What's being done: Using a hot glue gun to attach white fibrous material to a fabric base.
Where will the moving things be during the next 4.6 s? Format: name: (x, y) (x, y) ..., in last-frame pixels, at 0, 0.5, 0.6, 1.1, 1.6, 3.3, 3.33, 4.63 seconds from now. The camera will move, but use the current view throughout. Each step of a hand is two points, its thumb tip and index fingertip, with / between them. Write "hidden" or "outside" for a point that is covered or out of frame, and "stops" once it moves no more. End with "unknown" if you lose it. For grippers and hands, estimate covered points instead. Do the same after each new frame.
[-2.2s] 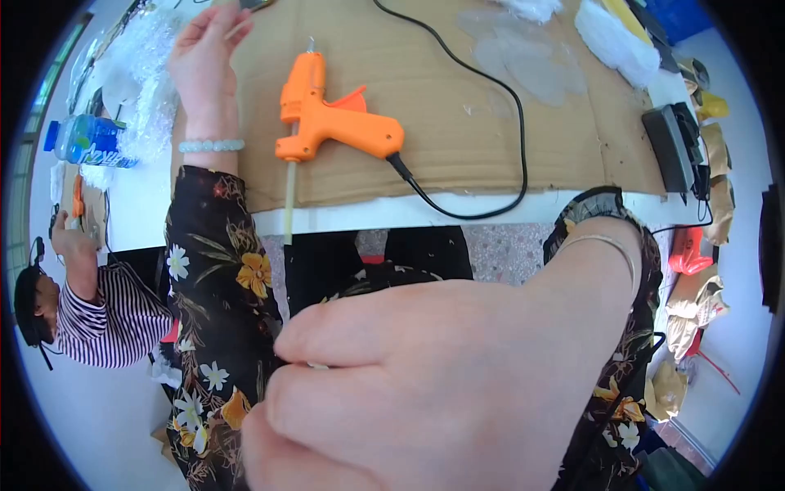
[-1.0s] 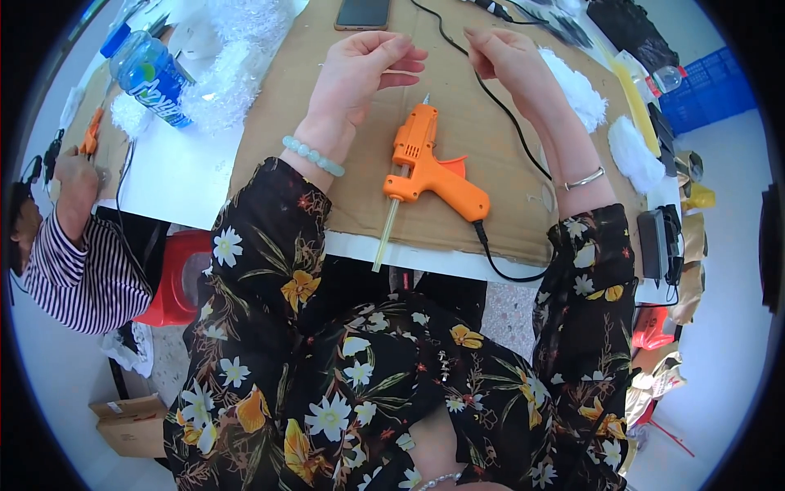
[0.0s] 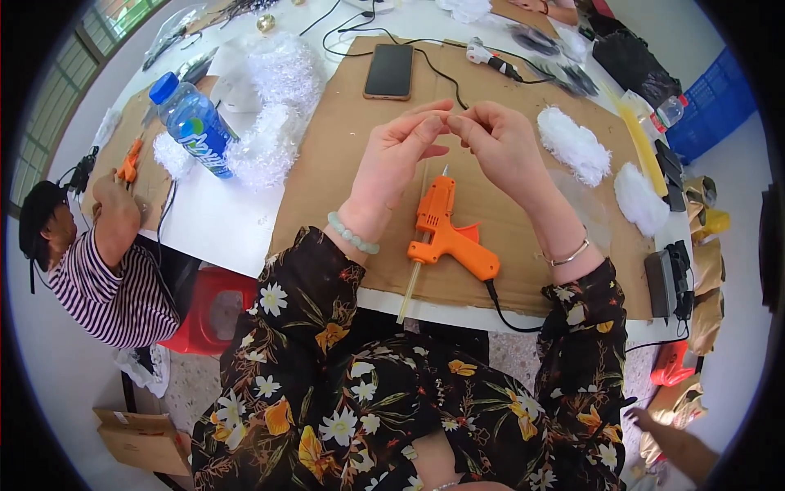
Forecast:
white fuzzy fabric piece: hidden hidden hidden hidden hidden (602, 132) (602, 130) (355, 190)
left hand: (435, 117)/(451, 111) (426, 117)/(450, 114) (428, 117)/(451, 119) (424, 119)/(451, 122) (441, 130)/(454, 135) (516, 102)/(513, 50) (530, 105)/(527, 53) (335, 182)/(342, 157)
right hand: (454, 121)/(458, 129) (471, 107)/(476, 112) (494, 98)/(500, 103) (466, 140)/(464, 124) (527, 104)/(530, 99) (610, 114)/(607, 111) (609, 115)/(606, 112) (462, 259)/(468, 213)

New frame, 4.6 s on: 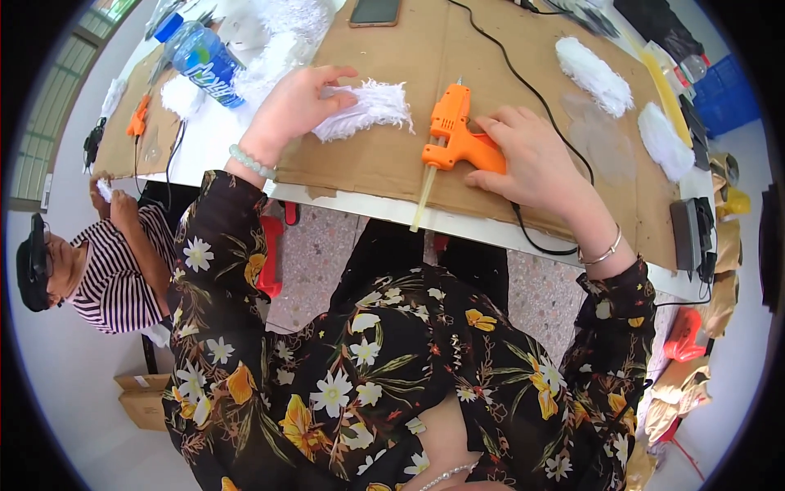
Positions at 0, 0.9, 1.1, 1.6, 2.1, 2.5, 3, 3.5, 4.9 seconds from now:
orange hot glue gun: (462, 141) (686, 169) (590, 159) (549, 138) stops
white fuzzy fabric piece: (365, 108) (414, 133) (508, 160) (412, 135) (423, 139) (434, 144) (450, 135) (459, 139) (475, 155)
left hand: (344, 100)/(351, 76) (398, 103)/(408, 98) (496, 124)/(495, 119) (396, 107)/(388, 112) (409, 114)/(403, 115) (398, 106)/(400, 96) (435, 167)/(436, 154) (445, 175)/(464, 156) (450, 162)/(459, 143)
right hand: (480, 173)/(485, 127) (682, 206)/(695, 168) (609, 187)/(611, 148) (570, 157)/(567, 116) (463, 140)/(473, 129) (494, 136)/(509, 146) (498, 131)/(513, 140) (524, 147)/(516, 127) (645, 207)/(648, 199)

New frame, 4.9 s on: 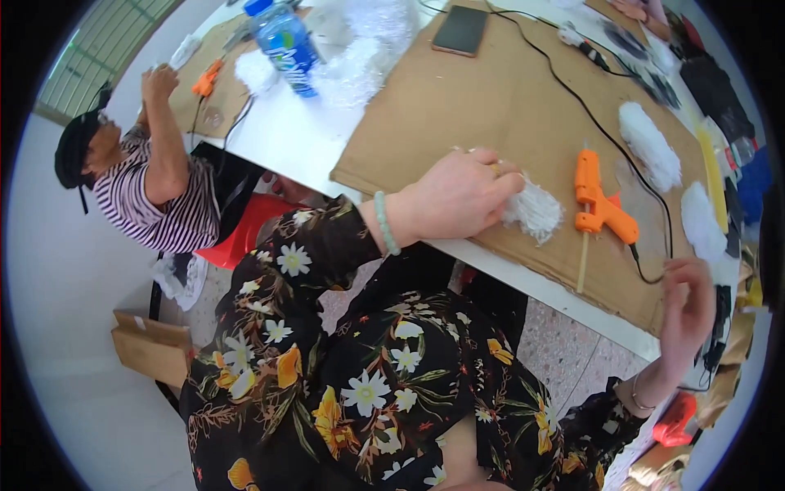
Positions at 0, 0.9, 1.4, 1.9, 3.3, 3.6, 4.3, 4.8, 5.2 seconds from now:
white fuzzy fabric piece: (521, 200) (519, 196) (508, 193) (508, 193) (508, 193) (508, 193) (509, 197) (503, 190) (495, 186)
clear plastic cutout: hidden (625, 193) (627, 198) (655, 205) (499, 166) (506, 187) (506, 197) (501, 190) (495, 186)
left hand: (497, 201)/(509, 185) (478, 156)/(477, 157) (468, 137)/(465, 136) (462, 131)/(469, 124) (471, 151)/(475, 125) (467, 161)/(469, 138) (480, 190)/(474, 160) (488, 196)/(486, 161) (473, 217)/(478, 179)
right hand: (664, 279)/(668, 272) (631, 204)/(643, 199) (627, 221)/(642, 207) (677, 187)/(677, 185) (561, 202)/(559, 181) (564, 222)/(552, 200) (561, 225)/(541, 210) (543, 229)/(524, 207) (545, 223)/(521, 201)

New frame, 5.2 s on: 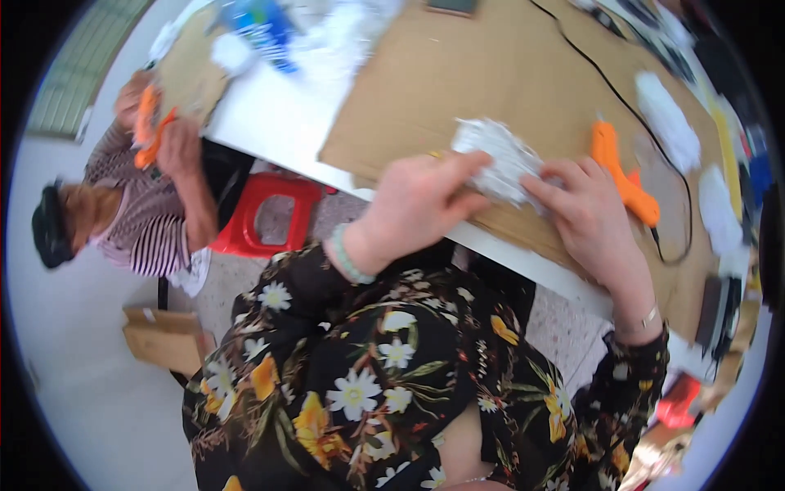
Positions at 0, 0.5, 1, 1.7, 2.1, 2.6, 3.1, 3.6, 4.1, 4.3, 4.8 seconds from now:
white fuzzy fabric piece: (500, 164) (513, 169) (507, 166) (528, 169) (520, 172) (521, 175) (520, 161) (522, 177) (520, 174) (513, 170) (512, 170)
clear plastic cutout: (500, 164) (516, 167) (506, 165) (527, 169) (520, 172) (520, 174) (517, 160) (522, 177) (518, 173) (513, 170) (512, 171)
left hand: (476, 197)/(481, 157) (487, 208)/(515, 198) (457, 211)/(484, 204) (499, 176)/(507, 166) (494, 151)/(512, 142) (484, 151)/(504, 144) (487, 127)/(512, 122) (485, 178)/(512, 163) (484, 221)/(515, 192) (477, 233)/(509, 203) (455, 219)/(478, 187)
right hand: (554, 205)/(529, 182) (566, 195)/(549, 169) (556, 185)/(541, 156) (543, 216)/(555, 191) (523, 201)/(526, 190) (533, 223)/(536, 198) (497, 192)/(501, 181) (556, 259)/(563, 229) (541, 249)/(543, 214) (541, 237)/(542, 197) (508, 241)/(496, 196)

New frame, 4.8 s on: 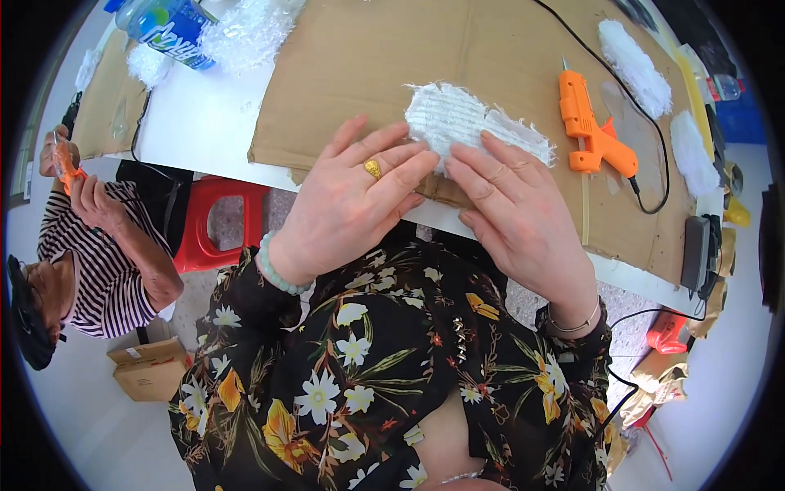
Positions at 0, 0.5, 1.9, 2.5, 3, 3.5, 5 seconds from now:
left hand: (411, 196)/(433, 155) (403, 127)/(414, 92) (415, 94)/(454, 82) (435, 105)/(465, 83) (440, 85)/(465, 68) (385, 98)/(398, 63) (438, 180)/(467, 165)
right hand: (478, 211)/(456, 163) (487, 208)/(462, 173) (475, 204)/(470, 167) (479, 197)/(463, 166) (482, 204)/(463, 181) stops

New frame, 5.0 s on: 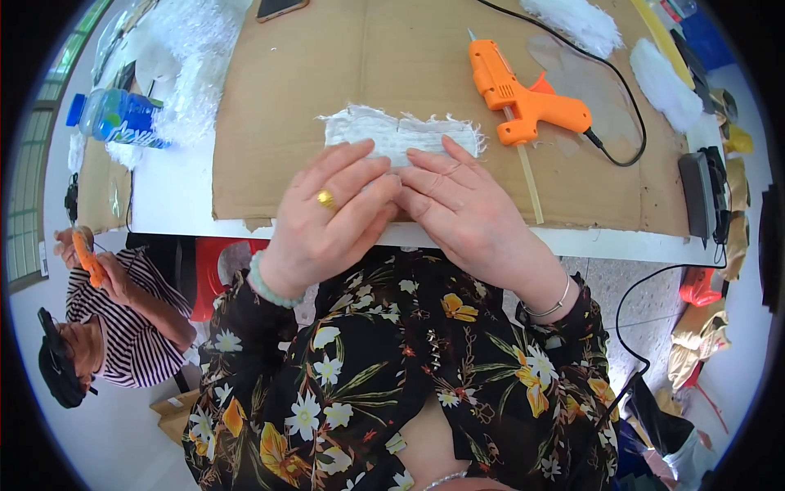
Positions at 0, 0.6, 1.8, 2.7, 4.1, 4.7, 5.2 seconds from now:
orange hot glue gun: (522, 102) (522, 102) (522, 102) (522, 102) (522, 102) (551, 62) (470, 107)
white fuzzy fabric piece: (402, 137) (404, 151) (397, 151) stops
clear plastic cutout: (402, 140) (403, 152) (395, 152) stops
left hand: (374, 199)/(388, 179) (391, 205)/(398, 180) (387, 202)/(389, 176) (390, 205)/(392, 177) (388, 205)/(393, 180) (392, 206)/(395, 183) (393, 213)/(400, 189)
right hand: (425, 213)/(401, 190) (521, 145)/(479, 80) (522, 161)/(466, 103) (499, 139)/(449, 81) (577, 132)/(551, 64) (588, 102)/(564, 53) (519, 150)/(471, 114)

